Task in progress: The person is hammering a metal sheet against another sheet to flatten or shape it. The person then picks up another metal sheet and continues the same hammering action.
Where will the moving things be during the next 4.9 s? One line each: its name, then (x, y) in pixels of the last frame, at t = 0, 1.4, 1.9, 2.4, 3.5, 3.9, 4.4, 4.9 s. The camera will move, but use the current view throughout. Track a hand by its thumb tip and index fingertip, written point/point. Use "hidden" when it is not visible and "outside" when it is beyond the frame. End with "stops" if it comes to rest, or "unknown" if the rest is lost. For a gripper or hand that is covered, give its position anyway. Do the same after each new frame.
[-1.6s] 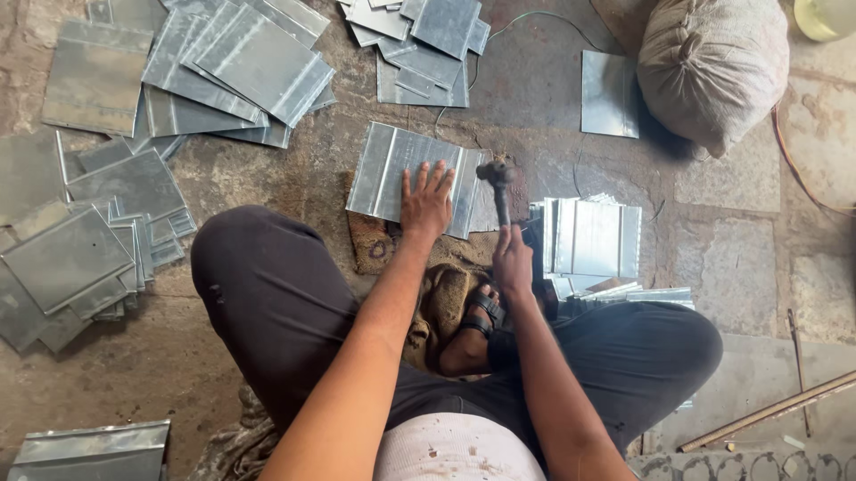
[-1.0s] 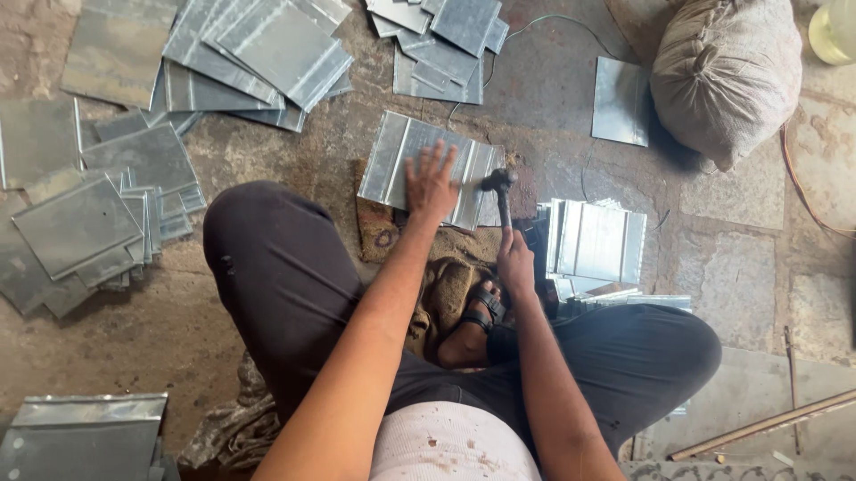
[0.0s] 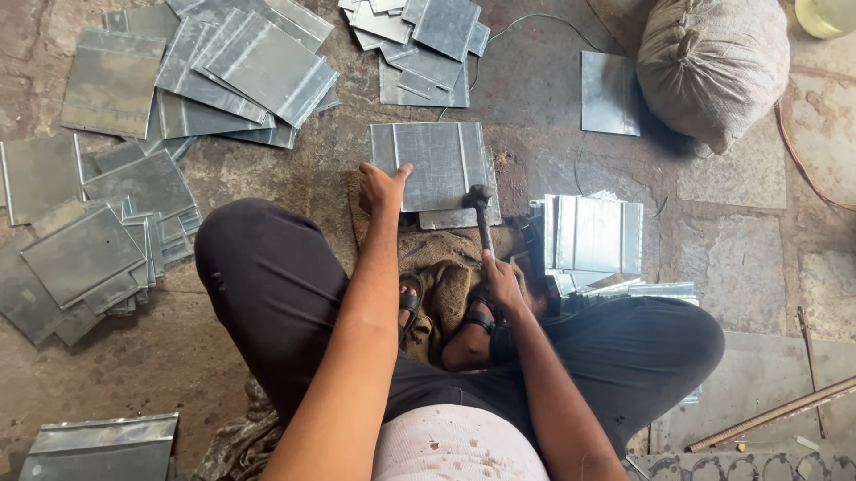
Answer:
hammer: (484, 228) (761, 274) (495, 212) (564, 243) (644, 162) (490, 212) (729, 285) (679, 156)
left hand: (409, 168)/(375, 175) (414, 163)/(373, 160) (417, 160)/(379, 157) (413, 167)/(379, 167) stops
right hand: (487, 252)/(487, 278) (699, 277)/(670, 251) (503, 246)/(502, 256) (522, 252)/(518, 251) (616, 227)/(587, 226) (504, 243)/(503, 252) (614, 257)/(609, 229) (632, 211)/(612, 212)

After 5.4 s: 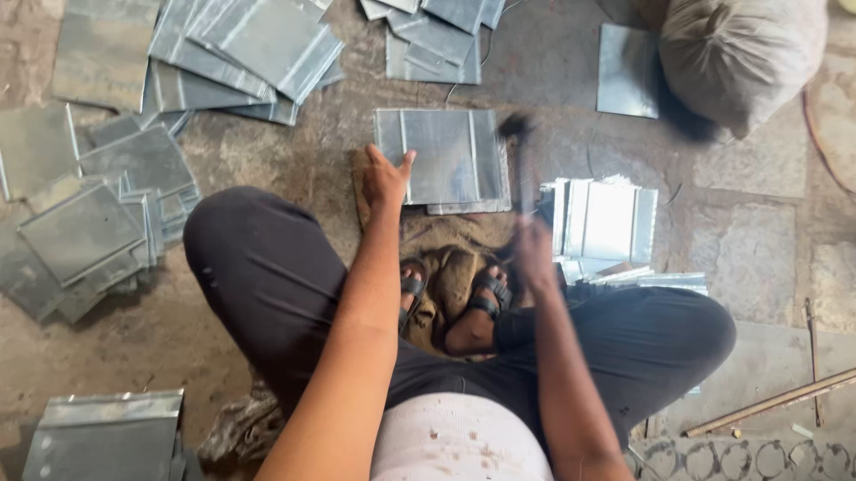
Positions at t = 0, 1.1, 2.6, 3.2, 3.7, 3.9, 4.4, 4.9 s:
ridged metal sheet: (439, 156) (439, 165) (437, 168) (441, 171) (444, 173) (443, 176) (447, 174) (445, 181)
hammer: (524, 174) (740, 245) (588, 203) (736, 206) (690, 141) (751, 221) (657, 134) (510, 155)
left hand: (413, 153)/(373, 149) (412, 163)/(374, 158) (412, 167)/(370, 158) (411, 168)/(371, 160) (415, 171)/(378, 164) stops
right hand: (525, 217)/(515, 230) (639, 228)/(623, 204) (533, 215)/(533, 208) (613, 206)/(586, 192) (660, 195)/(623, 188) (634, 210)/(617, 185) (633, 184)/(604, 182) (517, 194)/(506, 216)

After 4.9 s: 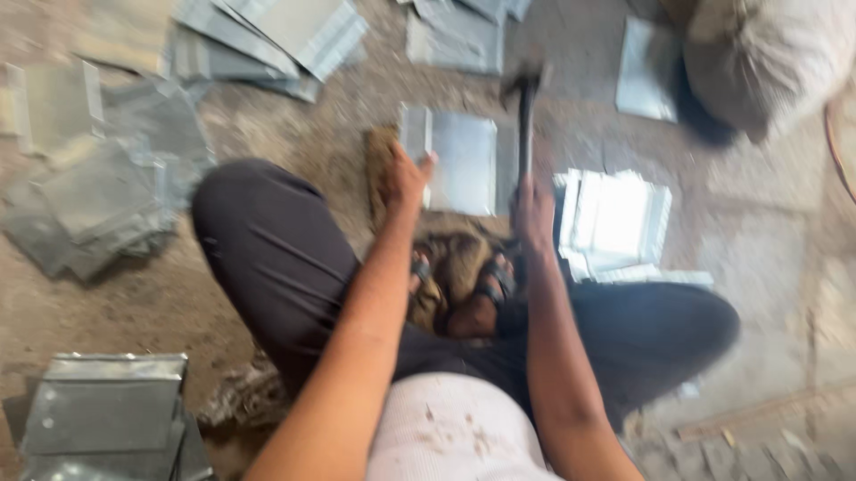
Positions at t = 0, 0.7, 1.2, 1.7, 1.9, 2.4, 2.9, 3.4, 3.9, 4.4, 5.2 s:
ridged metal sheet: (457, 160) (458, 156) (454, 138) (450, 128) (452, 136) (449, 128) (450, 127) (447, 130) (449, 133) (450, 129) (453, 117)
hammer: (526, 136) (524, 128) (703, 159) (561, 206) (536, 196) (520, 196) (553, 183) (590, 163) (594, 136) (573, 132) (534, 118)
left hand: (431, 153)/(392, 143) (428, 149)/(391, 144) (425, 131)/(393, 131) (423, 124)/(390, 126) (426, 122)/(389, 118) (426, 127)/(392, 127) (424, 126)/(391, 128) (421, 126)/(384, 125) (424, 125)/(387, 125) (426, 124)/(389, 122) (426, 122)/(384, 109)
right hand: (531, 177)/(517, 199) (537, 169)/(521, 191) (670, 203)/(638, 184) (544, 230)/(540, 227) (534, 224)/(537, 223) (524, 225)/(522, 228) (537, 219)/(532, 221) (564, 196)/(543, 209) (575, 187)/(562, 180) (559, 177)/(544, 175) (533, 176)/(529, 178)

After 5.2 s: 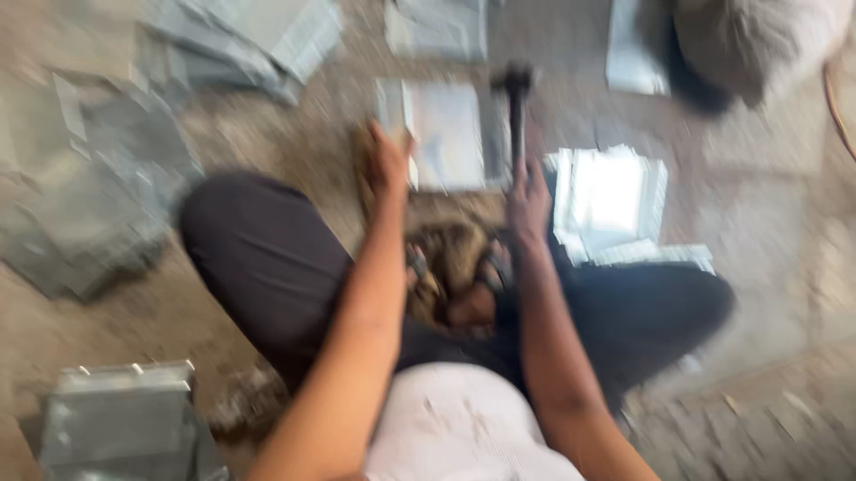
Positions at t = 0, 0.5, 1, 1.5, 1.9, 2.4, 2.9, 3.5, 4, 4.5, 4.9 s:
ridged metal sheet: (440, 135) (442, 152) (438, 149) (437, 137) (436, 138) (431, 139) (433, 130) (447, 147) (442, 160) (402, 128) (411, 118)
hammer: (518, 131) (497, 134) (505, 176) (499, 189) (517, 176) (490, 180) (499, 201) (538, 206) (515, 200) (513, 192) (613, 188)
left hand: (414, 143)/(373, 133) (415, 149)/(379, 147) (411, 139)/(379, 141) (411, 137)/(381, 143) (409, 137)/(381, 143) (412, 137)/(378, 142) (406, 135)/(377, 143) (431, 195)/(416, 203) (419, 153)/(374, 139) (392, 141)/(355, 145) (412, 140)/(369, 142)
right hand: (521, 187)/(518, 189) (500, 163)/(495, 167) (511, 199)/(509, 202) (506, 213)/(503, 215) (513, 207)/(513, 200) (504, 200)/(507, 198) (508, 225)/(509, 229) (515, 224)/(517, 223) (496, 229)/(515, 221) (504, 215)/(505, 217) (590, 222)/(559, 217)

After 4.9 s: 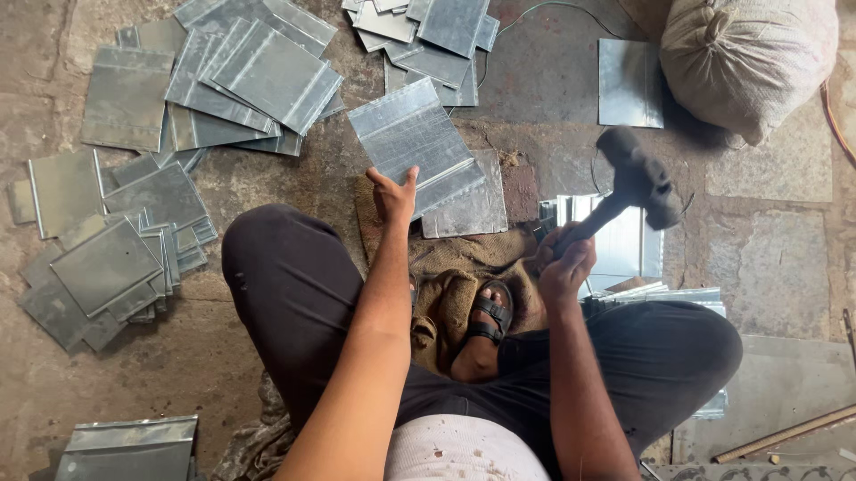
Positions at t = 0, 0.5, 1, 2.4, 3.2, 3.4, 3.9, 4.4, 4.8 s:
ridged metal sheet: (415, 148) (415, 147) (415, 146) (415, 144) (419, 142) (417, 145) (414, 155) (417, 164) (423, 175)
hammer: (605, 212) (556, 185) (537, 198) (505, 193) (500, 197) (480, 215) (489, 222) (489, 225) (601, 188)
left hand: (415, 168)/(374, 170) (416, 169)/(371, 171) (416, 165)/(375, 166) (411, 163)/(378, 166) (418, 167)/(378, 168) (416, 166)/(382, 169) (417, 179)/(372, 183) (406, 187)/(364, 114) (407, 187)/(358, 170)
right hand: (583, 245)/(554, 241) (547, 227)/(528, 237) (525, 232)/(509, 237) (516, 225)/(509, 244) (506, 231)/(498, 249) (501, 234)/(496, 252) (497, 243)/(497, 257) (496, 252)/(492, 267) (571, 239)/(546, 230)

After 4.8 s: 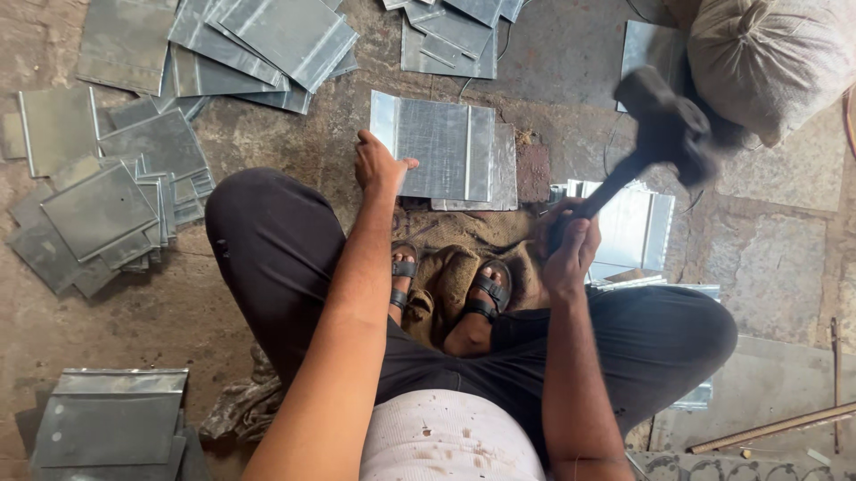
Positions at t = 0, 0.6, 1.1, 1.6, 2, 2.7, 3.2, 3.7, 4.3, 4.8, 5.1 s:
ridged metal sheet: (432, 148) (433, 136) (434, 137) (428, 132) (425, 131) (442, 132) (442, 130) (443, 133) stops
hammer: (621, 175) (597, 155) (599, 155) (560, 161) (503, 206) (622, 188) (515, 203) (695, 330) (790, 335) (561, 157) (744, 325)
left hand: (415, 160)/(364, 138) (410, 148)/(370, 133) (409, 145)/(373, 132) (406, 142)/(370, 133) (403, 140)/(368, 132) (410, 142)/(379, 121) (410, 137)/(382, 118) (411, 141)/(385, 123) stops
right hand: (584, 226)/(558, 215) (565, 208)/(547, 208) (575, 212)/(557, 224) (560, 211)/(540, 226) (507, 232)/(504, 247) (589, 248)/(561, 242) (514, 238)/(507, 255) (599, 255)/(580, 240) (698, 308)/(675, 275) (557, 223)/(535, 245) (671, 292)/(642, 254)

